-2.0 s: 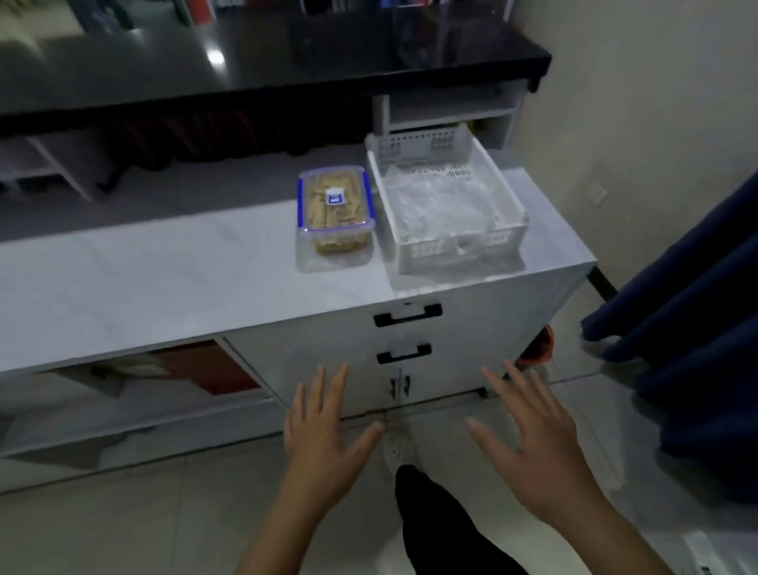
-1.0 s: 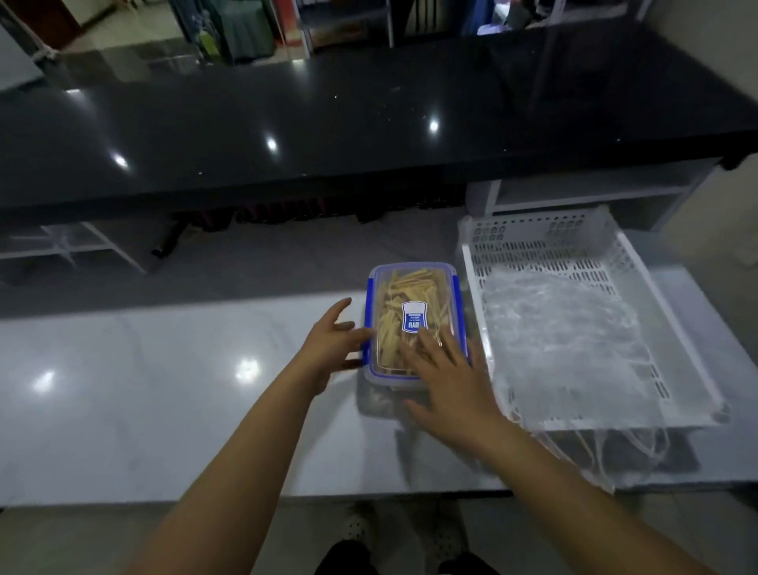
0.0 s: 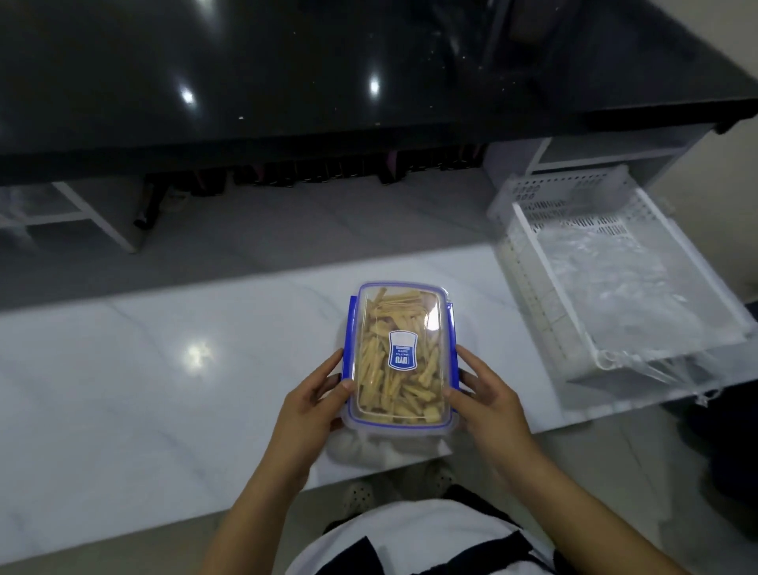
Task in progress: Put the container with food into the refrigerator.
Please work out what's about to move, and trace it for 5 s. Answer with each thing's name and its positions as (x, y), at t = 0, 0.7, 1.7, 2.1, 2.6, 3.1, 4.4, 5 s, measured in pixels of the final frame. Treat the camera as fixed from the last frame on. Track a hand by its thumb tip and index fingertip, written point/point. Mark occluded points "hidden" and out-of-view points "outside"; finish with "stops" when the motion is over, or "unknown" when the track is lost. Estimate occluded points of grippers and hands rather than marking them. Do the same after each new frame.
clear food container with blue clips: (402, 357) (531, 436) outside outside outside outside outside outside
left hand: (351, 378)/(345, 349) (450, 458)/(461, 404) outside outside outside outside outside outside
right hand: (440, 386)/(451, 343) (570, 539)/(597, 480) outside unknown

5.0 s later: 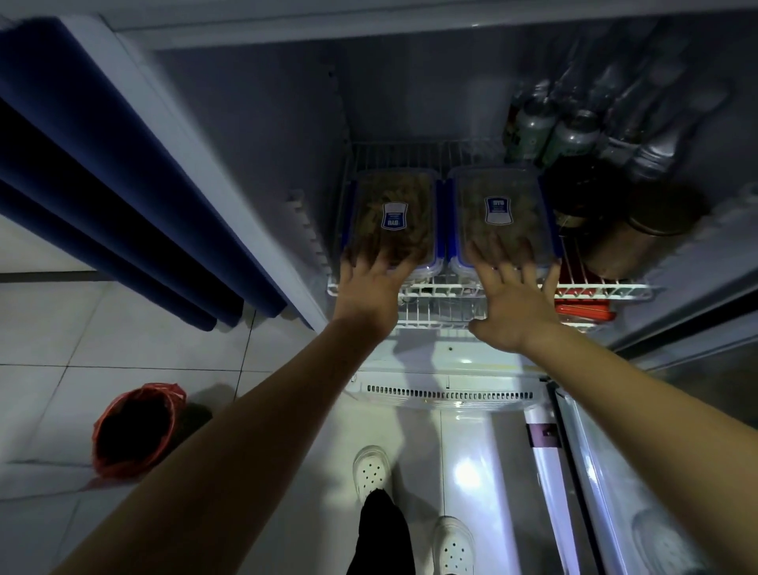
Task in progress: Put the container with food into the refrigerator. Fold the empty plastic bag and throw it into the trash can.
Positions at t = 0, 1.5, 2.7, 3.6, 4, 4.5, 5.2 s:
glass refrigerator door with white frame: (675, 480) (675, 480) hidden (559, 439) (571, 359) (599, 513) (599, 513)

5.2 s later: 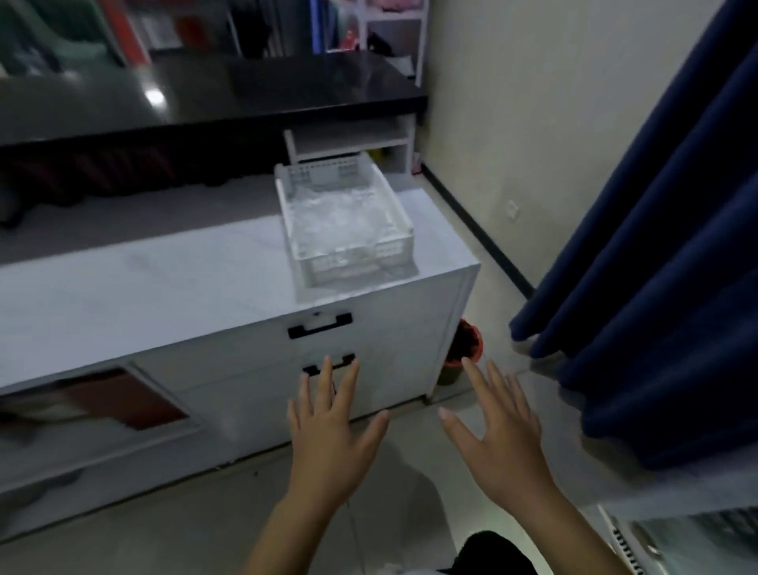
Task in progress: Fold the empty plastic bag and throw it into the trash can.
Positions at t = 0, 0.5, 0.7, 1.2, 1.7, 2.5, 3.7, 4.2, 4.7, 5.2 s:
translucent plastic bag: (341, 219) (341, 219) (341, 219) (338, 211) (285, 134) (216, 266) (238, 289) (198, 292) (216, 273) (218, 289)
left hand: (382, 409)/(353, 357) (330, 325)/(297, 284) (333, 277)/(307, 231) (287, 235)/(304, 218) (189, 86)/(194, 61) (170, 309)/(173, 279) (213, 265)/(197, 242) (161, 277)/(149, 262) (218, 248)/(204, 232) (228, 271)/(214, 256)
right hand: (441, 403)/(465, 353) (388, 303)/(403, 260) (371, 271)/(379, 227) (364, 230)/(358, 229) (287, 70)/(280, 61) (264, 308)/(245, 293) (237, 257)/(254, 238) (195, 272)/(199, 255) (228, 231)/(234, 221) (198, 244)/(198, 236)

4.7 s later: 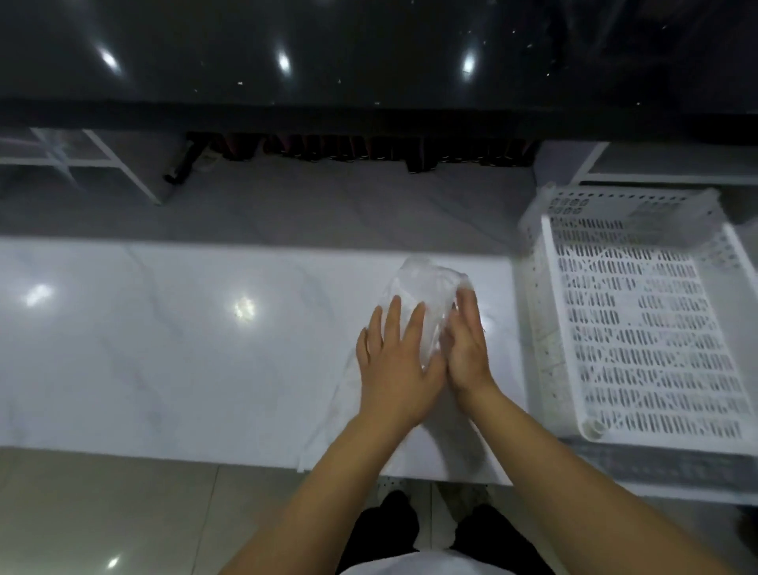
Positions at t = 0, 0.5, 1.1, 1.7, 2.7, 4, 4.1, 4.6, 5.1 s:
translucent plastic bag: (409, 344) (402, 360) (388, 359) (389, 359) (412, 354) (420, 377) (419, 377) (402, 391) (394, 415)
left hand: (439, 343)/(419, 299) (434, 364)/(415, 324) (401, 404)/(385, 367) (369, 373)/(353, 339) (403, 351)/(375, 302) (410, 398)/(419, 364) (403, 400)/(413, 366) (388, 405)/(396, 391) (385, 359)/(380, 356)
right hand: (454, 306)/(459, 279) (402, 308)/(397, 280) (404, 302)/(405, 268) (420, 318)/(427, 277) (424, 387)/(430, 335) (431, 382)/(425, 331) (430, 384)/(426, 334) (402, 394)/(402, 373) (403, 387)/(424, 400)

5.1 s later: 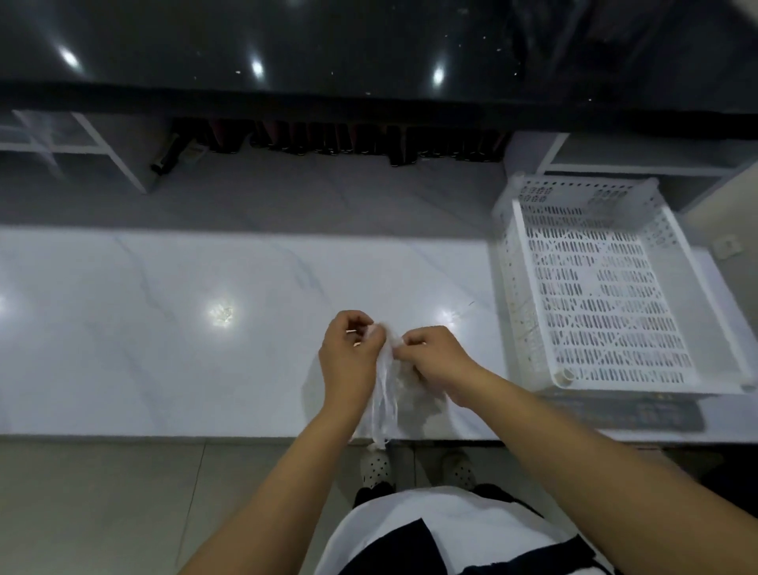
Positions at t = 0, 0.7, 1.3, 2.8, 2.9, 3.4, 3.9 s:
translucent plastic bag: (388, 377) (488, 404) outside outside outside (649, 399) (597, 398)
left hand: (378, 328)/(374, 324) (507, 389)/(503, 353) outside outside outside (674, 427)/(653, 409) (618, 419)/(595, 398)
right hand: (395, 353)/(416, 361) (511, 369)/(509, 339) outside outside outside (732, 446)/(720, 436) (660, 433)/(656, 420)

